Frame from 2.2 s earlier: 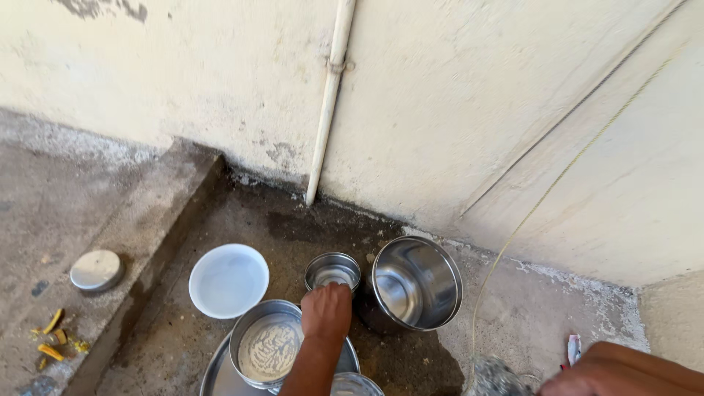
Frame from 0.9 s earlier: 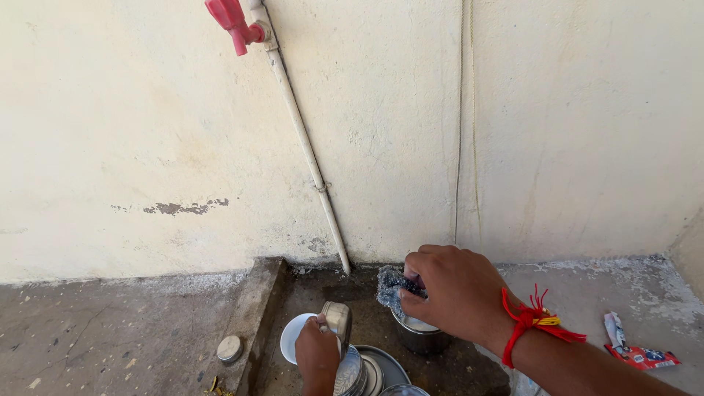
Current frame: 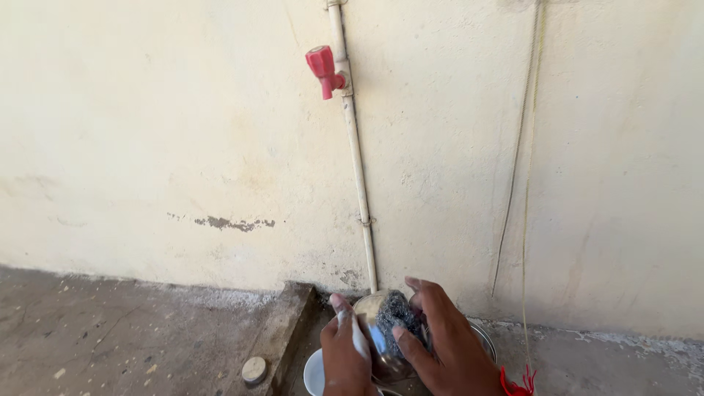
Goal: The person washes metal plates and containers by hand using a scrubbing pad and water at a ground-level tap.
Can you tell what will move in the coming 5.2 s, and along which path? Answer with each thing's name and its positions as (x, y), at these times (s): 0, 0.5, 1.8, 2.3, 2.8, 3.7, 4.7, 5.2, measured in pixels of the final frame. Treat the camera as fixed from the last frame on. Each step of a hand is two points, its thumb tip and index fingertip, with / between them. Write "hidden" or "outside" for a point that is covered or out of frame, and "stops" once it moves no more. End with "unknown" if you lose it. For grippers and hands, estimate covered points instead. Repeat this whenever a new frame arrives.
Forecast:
small steel bowl: (385, 330) (354, 320) (387, 336) (399, 337) (391, 335) (385, 330) (391, 341) (384, 342)
grey scrubbing pad: (400, 319) (369, 333) (406, 304) (405, 324) (410, 323) (423, 306) (391, 323) (384, 322)
left hand: (331, 293)/(359, 311) (304, 292)/(352, 302) (359, 288)/(389, 317) (421, 361)/(419, 337) (420, 369)/(416, 330) (422, 361)/(412, 343) (342, 301)/(379, 325) (333, 289)/(377, 326)
right hand: (403, 322)/(413, 287) (370, 336)/(364, 285) (410, 277)/(397, 280) (386, 311)/(386, 301) (389, 317)/(380, 301) (405, 306)/(403, 298) (403, 303)/(385, 274) (389, 306)/(378, 274)

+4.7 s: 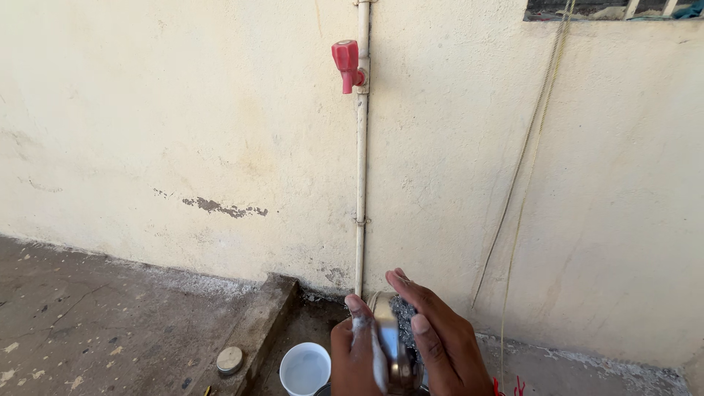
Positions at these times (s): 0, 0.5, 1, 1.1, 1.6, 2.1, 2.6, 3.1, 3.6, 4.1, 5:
small steel bowl: (394, 341) (386, 342) (372, 339) (383, 342) (390, 296) (383, 300) (386, 341) (394, 347) (398, 352) (371, 323) (380, 323)
grey scrubbing pad: (405, 323) (394, 322) (369, 337) (379, 329) (421, 357) (425, 344) (398, 334) (405, 322) (415, 315) (401, 308) (418, 303)
left hand: (349, 298)/(381, 325) (342, 285)/(378, 326) (334, 292)/(376, 320) (346, 294)/(378, 335) (320, 264)/(349, 292) (324, 272)/(363, 284) (352, 287)/(387, 308) (352, 288)/(385, 305) (368, 289)/(393, 317) (361, 280)/(367, 292) (365, 291)/(379, 302)
right hand: (422, 305)/(399, 275) (403, 307)/(390, 275) (375, 338)/(366, 295) (388, 307)/(374, 279) (437, 315)/(407, 316) (440, 291)/(417, 285) (393, 322)/(386, 278) (406, 301)/(394, 269) (414, 292)/(404, 265) (405, 299)/(386, 285) (407, 311)/(407, 272)

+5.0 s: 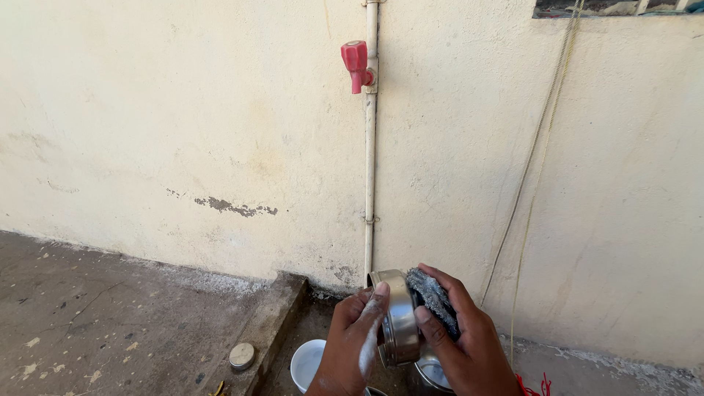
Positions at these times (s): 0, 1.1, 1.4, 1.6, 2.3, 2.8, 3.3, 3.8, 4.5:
small steel bowl: (394, 318) (391, 303) (391, 307) (381, 313) (393, 315) (403, 320) (408, 323) (397, 321) (423, 342)
grey scrubbing pad: (432, 298) (444, 292) (441, 298) (426, 316) (433, 300) (441, 293) (442, 288) (434, 294) (424, 297)
left hand: (379, 287)/(392, 297) (389, 331)/(403, 302) (387, 332)/(403, 304) (378, 332)/(393, 304) (389, 336)/(407, 315) (404, 355)/(421, 344) (411, 364)/(425, 346) (421, 314)/(414, 297) (396, 302)/(394, 351)
right hand: (421, 305)/(420, 268) (433, 293)/(426, 270) (429, 297)/(420, 277) (412, 321)/(407, 289) (421, 307)/(417, 275) (435, 296)/(425, 269) (444, 284)/(427, 272) (443, 299)/(424, 270) (436, 288)/(414, 279)

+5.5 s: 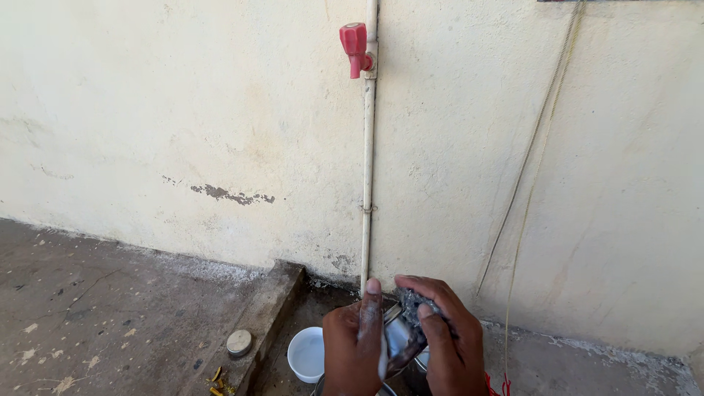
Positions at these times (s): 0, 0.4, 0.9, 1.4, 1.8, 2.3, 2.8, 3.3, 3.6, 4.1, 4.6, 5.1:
small steel bowl: (403, 335) (415, 325) (404, 322) (408, 339) (414, 333) (425, 327) (418, 330) (415, 342) (408, 331) (421, 324) (415, 330) (406, 332)
grey scrubbing pad: (419, 309) (444, 289) (426, 276) (431, 290) (442, 294) (460, 292) (449, 293) (439, 309) (450, 350) (456, 292) (444, 289) (445, 291)
left hand: (372, 288)/(382, 342) (373, 281)/(379, 337) (355, 280)/(370, 326) (359, 281)/(373, 329) (359, 280)/(379, 317) (378, 278)/(403, 319) (367, 283)/(380, 320) (380, 295)/(380, 341) (360, 287)/(374, 326) (372, 277)/(393, 327) (360, 287)/(367, 308) (348, 295)/(359, 297)
right hand: (432, 303)/(408, 284) (452, 292)/(432, 263) (440, 276)/(421, 273) (436, 290)/(425, 279) (443, 279)/(412, 281) (468, 268)/(439, 273) (461, 280)/(426, 273) (443, 298)/(414, 290) (446, 283)/(404, 288) (466, 280)/(435, 269) (456, 280)/(421, 270) (452, 281)/(419, 272)

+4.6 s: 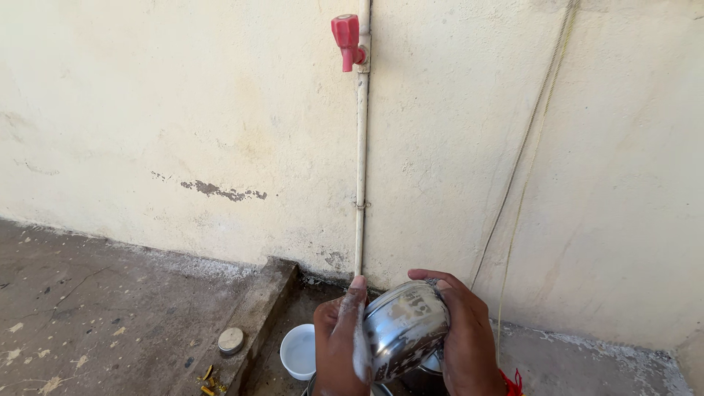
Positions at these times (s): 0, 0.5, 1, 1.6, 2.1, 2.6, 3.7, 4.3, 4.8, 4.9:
small steel bowl: (407, 328) (397, 330) (390, 322) (337, 302) (387, 337) (368, 328) (359, 321) (378, 312) (379, 313) (382, 305)
grey scrubbing pad: (436, 286) (437, 289) (421, 313) (404, 339) (412, 333) (372, 331) (385, 333) (402, 352) (423, 348) (423, 343)
left hand: (352, 285)/(359, 305) (339, 293)/(351, 294) (321, 278)/(353, 303) (300, 263)/(303, 278) (365, 307)/(371, 289) (331, 277)/(373, 303) (321, 283)/(336, 307) (348, 272)/(376, 299) (408, 307)/(415, 337) (408, 309)/(409, 320)
right hand: (448, 277)/(413, 267) (445, 278)/(411, 269) (436, 291)/(401, 289) (399, 302)/(388, 313) (411, 295)/(388, 284) (376, 326)/(365, 282) (374, 321)/(383, 275) (386, 296)/(377, 294) (407, 306)/(400, 302) (410, 299)/(402, 305)

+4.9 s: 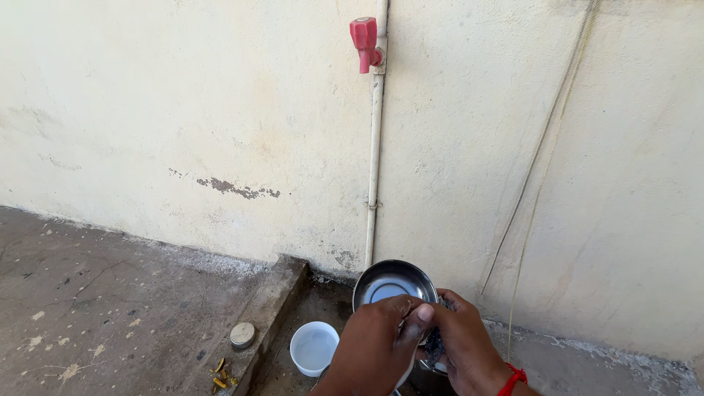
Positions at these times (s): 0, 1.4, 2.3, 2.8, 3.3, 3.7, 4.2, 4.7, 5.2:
small steel bowl: (395, 303) (386, 362) (404, 339) (412, 301) (378, 316) (394, 327) (384, 327) (397, 349) (399, 354)
grey scrubbing pad: (435, 341) (429, 334) (457, 352) (457, 330) (433, 339) (423, 306) (385, 338) (388, 359) (399, 360)
left hand: (422, 305)/(421, 317) (395, 318)/(396, 269) (371, 324)/(367, 275) (356, 299)/(331, 268) (334, 300)/(330, 305) (362, 305)/(353, 318) (345, 297)/(344, 319) (367, 312)/(364, 325) (367, 341)/(360, 340)
right hand: (422, 297)/(414, 303) (414, 344)/(395, 313) (427, 328)/(422, 314) (441, 302)/(433, 291) (419, 293)/(430, 298) (417, 325)/(409, 278) (386, 358)/(389, 326) (409, 384)/(393, 364) (414, 388)/(410, 370)

